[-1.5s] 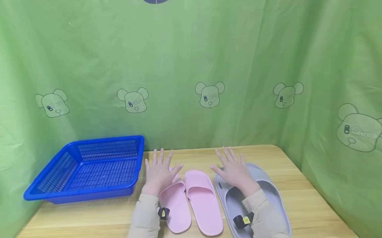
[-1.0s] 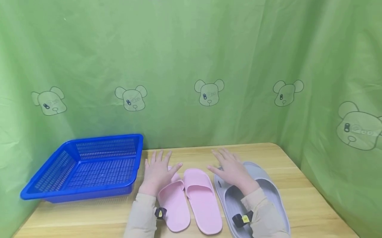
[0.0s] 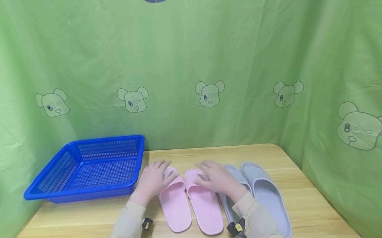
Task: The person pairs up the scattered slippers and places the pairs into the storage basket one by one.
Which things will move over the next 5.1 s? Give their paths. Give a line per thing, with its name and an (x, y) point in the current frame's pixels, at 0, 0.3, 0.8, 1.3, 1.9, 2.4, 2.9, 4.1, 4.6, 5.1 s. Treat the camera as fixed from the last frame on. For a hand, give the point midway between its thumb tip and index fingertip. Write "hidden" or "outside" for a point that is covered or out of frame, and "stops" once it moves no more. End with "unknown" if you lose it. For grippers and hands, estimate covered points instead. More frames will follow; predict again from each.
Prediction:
pink slide slipper: (174, 200) (174, 200) (174, 200) (175, 199) (175, 199) (175, 200) (175, 200) (174, 196) (173, 193) (173, 189)
pink slide slipper: (204, 201) (204, 201) (204, 201) (204, 201) (204, 201) (203, 202) (204, 202) (203, 197) (203, 195) (203, 190)
right hand: (204, 171) (202, 175) (201, 178) (202, 179) (203, 179) (202, 178) (203, 178) (205, 173) (206, 171) (209, 167)

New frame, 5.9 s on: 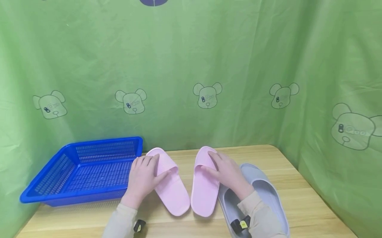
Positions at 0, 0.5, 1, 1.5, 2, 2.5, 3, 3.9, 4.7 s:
pink slide slipper: (169, 181) (171, 179) (175, 177) (179, 177) (180, 175) (181, 175) (183, 175) stops
pink slide slipper: (205, 181) (209, 176) (216, 170) (218, 167) (218, 166) (218, 165) stops
left hand: (173, 162) (175, 160) (179, 158) (180, 158) (180, 157) (183, 158) (185, 157) stops
right hand: (215, 158) (221, 153) (230, 148) (234, 145) stops

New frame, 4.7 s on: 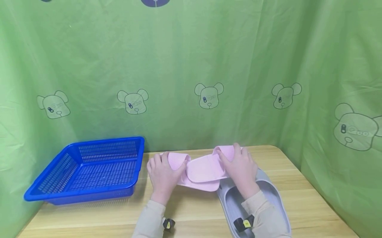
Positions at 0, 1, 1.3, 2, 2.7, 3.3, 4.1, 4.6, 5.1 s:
pink slide slipper: (184, 173) (182, 171) (180, 170) (177, 168) (176, 168) (175, 167) (172, 165) (171, 164) (169, 162)
pink slide slipper: (216, 165) (214, 166) (212, 166) (208, 166) (207, 166) (205, 166) (200, 165) (199, 165) (197, 164)
left hand: (187, 156) (187, 157) (184, 156) (181, 156) (179, 156) (179, 156) (176, 155) stops
right hand: (236, 147) (233, 148) (233, 148) (230, 150) (229, 149) (227, 149) (220, 152) (218, 153) (214, 158)

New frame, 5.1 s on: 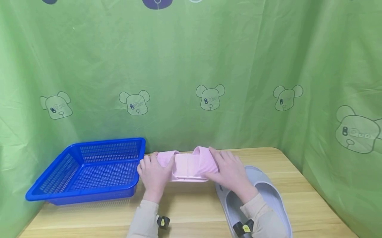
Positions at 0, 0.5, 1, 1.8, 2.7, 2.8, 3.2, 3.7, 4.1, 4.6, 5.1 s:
pink slide slipper: (170, 163) (170, 161) (170, 161) (173, 161) (175, 162) stops
left hand: (175, 155) (176, 154) (177, 153) (180, 154) (183, 155) stops
right hand: (215, 160) (215, 162) (214, 163) (213, 163) (212, 164) (212, 164) (211, 164) stops

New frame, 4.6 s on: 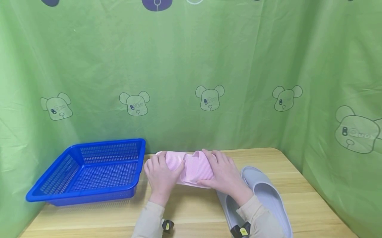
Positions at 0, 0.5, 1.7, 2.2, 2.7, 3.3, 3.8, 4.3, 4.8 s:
pink slide slipper: (177, 163) (178, 162) (179, 162) (180, 163) (185, 165) (182, 164) (178, 163) (173, 161) (167, 158)
pink slide slipper: (195, 169) (195, 169) (194, 169) (194, 169) (201, 172) (197, 172) (193, 171) (188, 169) (182, 165)
left hand: (185, 157) (185, 157) (186, 157) (187, 157) (193, 160) (190, 159) (186, 158) (181, 155) (174, 153)

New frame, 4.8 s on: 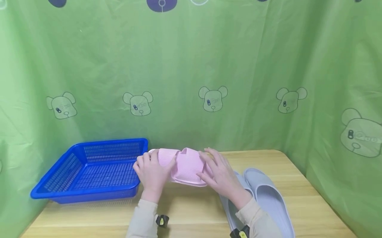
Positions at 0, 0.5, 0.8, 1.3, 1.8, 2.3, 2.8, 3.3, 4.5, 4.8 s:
pink slide slipper: (169, 159) (158, 156) (151, 155) (141, 153) (132, 150) (125, 145) (121, 141) (117, 137) (108, 130) (107, 130)
pink slide slipper: (184, 166) (175, 162) (168, 160) (159, 158) (151, 154) (144, 150) (140, 146) (136, 142) (126, 135) (124, 135)
left hand: (177, 153) (166, 149) (159, 149) (149, 147) (139, 144) (133, 140) (129, 135) (125, 132) (115, 126) (113, 125)
right hand: (208, 162) (205, 163) (203, 165) (198, 169) (191, 178) (183, 183) (173, 186) (163, 190) unknown

